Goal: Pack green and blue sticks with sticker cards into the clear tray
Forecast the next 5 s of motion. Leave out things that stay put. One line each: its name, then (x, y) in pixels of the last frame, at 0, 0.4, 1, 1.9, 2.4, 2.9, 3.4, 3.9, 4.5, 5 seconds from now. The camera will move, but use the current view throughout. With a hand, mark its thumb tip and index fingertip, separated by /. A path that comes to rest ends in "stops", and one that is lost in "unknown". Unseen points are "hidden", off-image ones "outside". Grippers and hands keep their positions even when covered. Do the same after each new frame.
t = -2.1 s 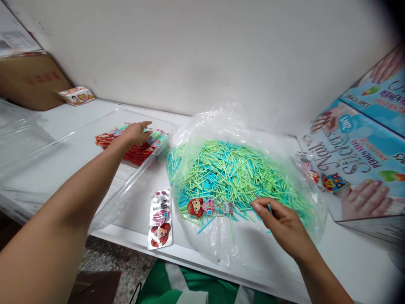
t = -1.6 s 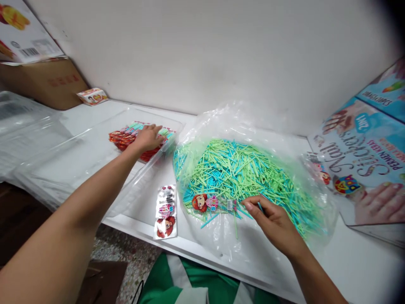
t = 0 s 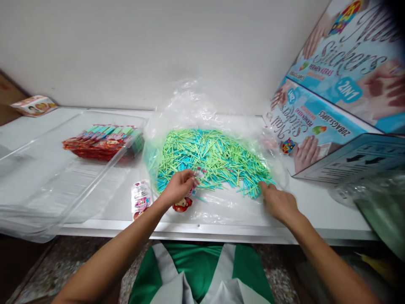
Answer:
clear packet printed with red-haired girl: (189, 193) (194, 203) (184, 197) (183, 181) (188, 182) (193, 183) (197, 187) (199, 193) (203, 207) (201, 198)
small bunch of green and blue sticks: hidden hidden (235, 179) (232, 174) (226, 186) (229, 186) (232, 187) (233, 185) (222, 180) (217, 185)
left hand: (197, 180)/(198, 179) (204, 188)/(205, 191) (191, 180)/(190, 182) (184, 167)/(181, 167) (191, 171)/(189, 169) (196, 172)/(195, 170) (202, 175)/(198, 174) (207, 179)/(208, 178) (218, 192)/(218, 189) (214, 191)/(210, 192)
right hand: (268, 195)/(260, 188) (236, 182)/(237, 182) (229, 185)/(233, 181) (229, 174)/(227, 175) (224, 188)/(220, 185) (226, 187)/(221, 187) (229, 187)/(224, 186) (230, 187)/(227, 186) (220, 183)/(217, 185) (220, 192)/(211, 182)

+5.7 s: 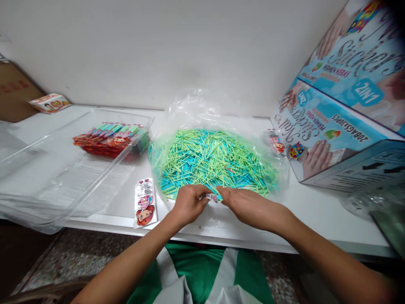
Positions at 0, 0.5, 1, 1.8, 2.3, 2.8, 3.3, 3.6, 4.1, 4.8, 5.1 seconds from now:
clear packet printed with red-haired girl: (211, 198) (207, 198) (205, 201) (205, 201) (213, 202) (196, 228) (204, 222) (204, 219) (205, 223) stops
small bunch of green and blue sticks: (217, 195) (219, 198) (220, 195) (220, 195) (217, 199) (219, 196) (213, 184) (211, 188) (214, 192) (215, 195) (215, 195)
left hand: (209, 198)/(214, 196) (215, 202)/(211, 201) (217, 204)/(211, 202) (217, 205)/(211, 201) (219, 205)/(221, 201) (225, 203)/(219, 210) (218, 192)/(216, 199) (215, 190)/(214, 196) (218, 190)/(218, 200) stops
right hand: (229, 202)/(213, 196) (225, 205)/(225, 206) (225, 203)/(228, 207) (226, 202)/(230, 206) (233, 206)/(212, 185) (217, 185)/(210, 181) (216, 170)/(213, 180) (216, 186)/(217, 191) (219, 184)/(217, 187) (218, 186)/(218, 189) (220, 186)/(216, 181)

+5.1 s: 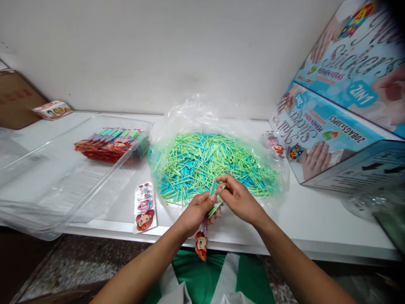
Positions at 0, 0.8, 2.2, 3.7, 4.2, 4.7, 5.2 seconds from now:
clear packet printed with red-haired girl: (204, 228) (203, 228) (200, 198) (102, 130) (119, 141) (116, 143) (116, 143)
small bunch of green and blue sticks: (215, 198) (214, 201) (196, 190) (110, 122) hidden hidden hidden
left hand: (217, 195)/(219, 204) (216, 195)/(219, 205) (203, 201)/(199, 179) (110, 127)/(106, 118) (121, 139)/(124, 132) (146, 183)/(147, 183) (140, 193)/(136, 195)
right hand: (219, 189)/(215, 184) (220, 194)/(218, 196) (209, 184)/(206, 188) (213, 169)/(213, 171) (214, 169)/(215, 170) (207, 179)/(207, 178) (218, 191)/(216, 192)

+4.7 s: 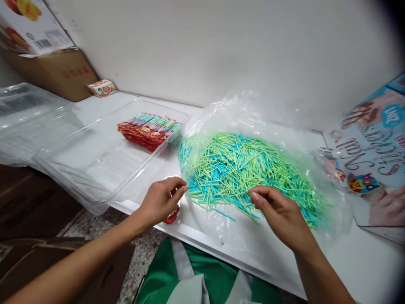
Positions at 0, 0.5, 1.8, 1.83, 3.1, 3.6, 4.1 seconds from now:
clear packet printed with red-haired girl: (172, 208) (171, 199) (223, 238) (226, 239) (216, 232) (217, 225) (218, 223)
small bunch of green and blue sticks: hidden hidden hidden hidden hidden (275, 193) (274, 203)
left hand: (183, 182)/(182, 181) (169, 185)/(164, 185) (223, 218)/(225, 215) (228, 218)/(229, 213) (227, 207)/(220, 211) (227, 201)/(221, 203) (229, 200)/(224, 200)
right hand: (253, 197)/(250, 194) (266, 216)/(261, 214) (228, 230)/(226, 234) (229, 230)/(228, 238) (258, 199)/(256, 199) (269, 193)/(269, 199) (265, 201)/(263, 206)

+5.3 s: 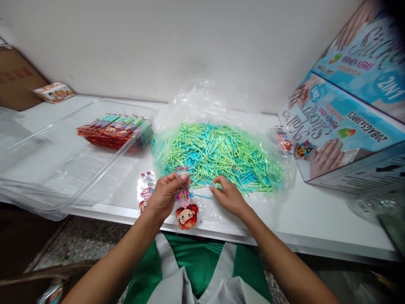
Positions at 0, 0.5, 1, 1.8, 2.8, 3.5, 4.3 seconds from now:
clear packet printed with red-haired girl: (185, 199) (181, 198) (186, 199) (196, 211) (210, 198) stops
small bunch of green and blue sticks: (217, 186) (215, 182) (220, 192) (224, 185) (218, 196) (221, 198) hidden
left hand: (189, 176)/(188, 178) (184, 175)/(184, 177) (190, 176)/(189, 178) (206, 190)/(202, 193) (215, 202)/(213, 202) (216, 205)/(212, 203) (217, 207)/(214, 202)
right hand: (211, 188)/(212, 182) (212, 187)/(210, 184) (219, 193)/(217, 190) (221, 189)/(222, 193) (227, 205)/(210, 181) (228, 209)/(211, 188) unknown

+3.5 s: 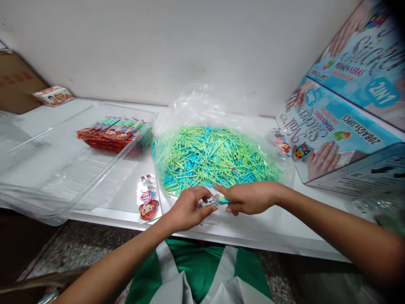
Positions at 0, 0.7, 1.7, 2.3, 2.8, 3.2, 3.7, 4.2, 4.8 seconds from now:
clear packet printed with red-haired girl: (209, 201) (211, 202) (206, 230) (203, 220) (204, 221) (206, 223) stops
small bunch of green and blue sticks: (222, 200) hidden (216, 205) (208, 189) (211, 193) (214, 196) (215, 197) stops
left hand: (217, 208)/(213, 205) (218, 210)/(215, 205) (223, 196)/(221, 203) (213, 190)/(214, 195) (215, 191)/(216, 196) (217, 191)/(219, 196) (219, 192)/(221, 195) stops

